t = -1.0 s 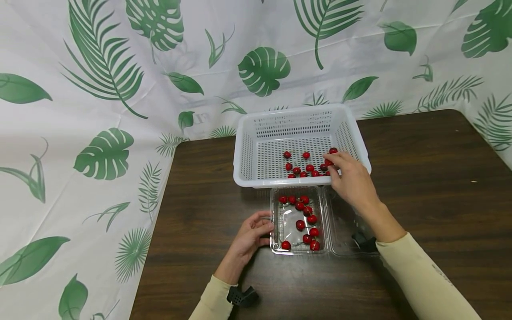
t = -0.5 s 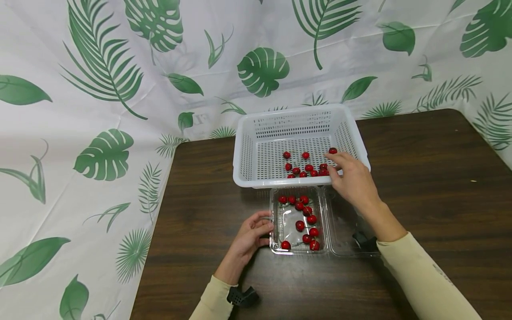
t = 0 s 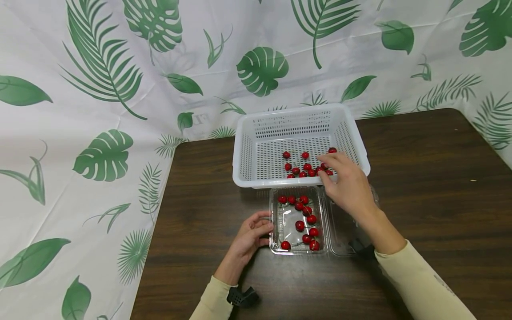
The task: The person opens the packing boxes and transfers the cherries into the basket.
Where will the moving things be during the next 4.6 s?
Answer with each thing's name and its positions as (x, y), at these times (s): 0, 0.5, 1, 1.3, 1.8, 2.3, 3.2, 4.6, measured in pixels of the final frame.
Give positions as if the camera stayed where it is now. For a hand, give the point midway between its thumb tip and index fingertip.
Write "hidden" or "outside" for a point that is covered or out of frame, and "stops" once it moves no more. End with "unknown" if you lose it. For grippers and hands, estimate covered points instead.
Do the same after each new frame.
red cherry: (299, 226) (297, 226) (296, 227) (295, 227) (294, 227) (295, 224) (300, 201) (332, 166)
right hand: (320, 167) (294, 219) (296, 231) (296, 231) (295, 230) (294, 227) (296, 198) (332, 166)

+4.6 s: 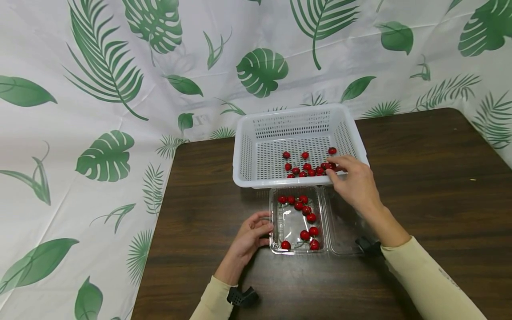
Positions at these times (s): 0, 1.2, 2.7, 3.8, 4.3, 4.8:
pair of red cherries: (301, 203) (298, 204) (294, 211) (292, 208) (298, 192) (311, 167)
right hand: (331, 165) (296, 204) (294, 213) (289, 208) (296, 194) (311, 169)

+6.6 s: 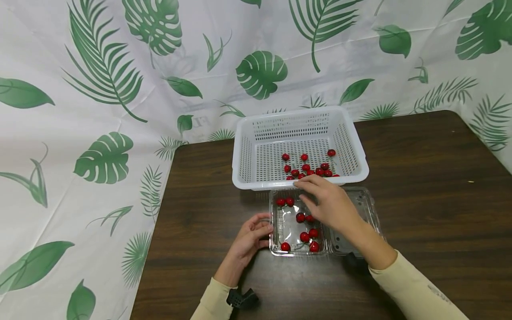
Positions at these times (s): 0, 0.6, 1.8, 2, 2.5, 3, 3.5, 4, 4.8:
pair of red cherries: (305, 218) hidden (297, 221) (297, 221) (292, 214) (291, 203) (297, 187) (315, 164) (322, 162)
right hand: (299, 192) (298, 221) (298, 224) (296, 223) (290, 216) (289, 205) (298, 185) (316, 162) (324, 162)

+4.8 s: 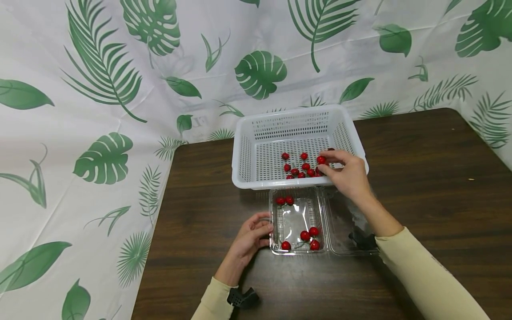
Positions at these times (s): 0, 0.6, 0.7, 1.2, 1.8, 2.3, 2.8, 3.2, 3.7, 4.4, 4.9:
pair of red cherries: (284, 201) (284, 201) (284, 201) (284, 201) (282, 201) (283, 211) (283, 212) (284, 214) (283, 214) (284, 209) (286, 198)
right hand: (323, 160) (325, 160) (322, 161) (291, 196) (284, 206) (281, 210) (282, 213) (284, 215) (281, 213) (280, 209) (284, 198)

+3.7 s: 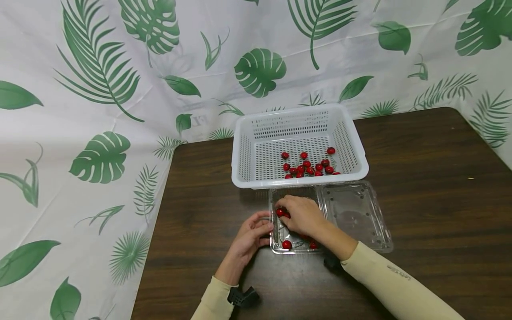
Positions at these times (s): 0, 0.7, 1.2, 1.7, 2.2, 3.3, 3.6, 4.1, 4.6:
pair of red cherries: (282, 213) (284, 209) (286, 198) (305, 172) (323, 160) (328, 166) hidden hidden hidden
right hand: (280, 212) (280, 208) (284, 197) (305, 174) (324, 160) (330, 160) (320, 173) (295, 229) (289, 241)

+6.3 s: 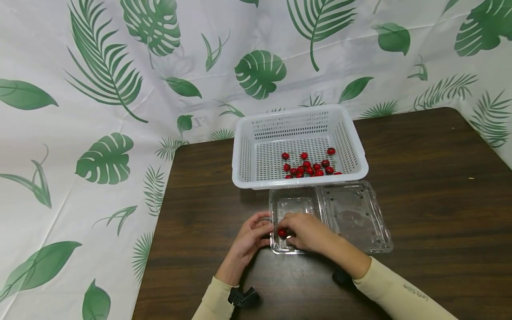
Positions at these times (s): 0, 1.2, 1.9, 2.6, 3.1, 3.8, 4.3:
red cherry: (282, 233) (284, 232) (286, 205) (314, 164) (320, 161) (325, 164) (325, 164)
red cherry: hidden (292, 230) (295, 204) (326, 166) (328, 165) hidden hidden
right hand: (284, 237) (284, 236) (287, 208) (315, 165) (321, 161) (324, 163) (302, 220)

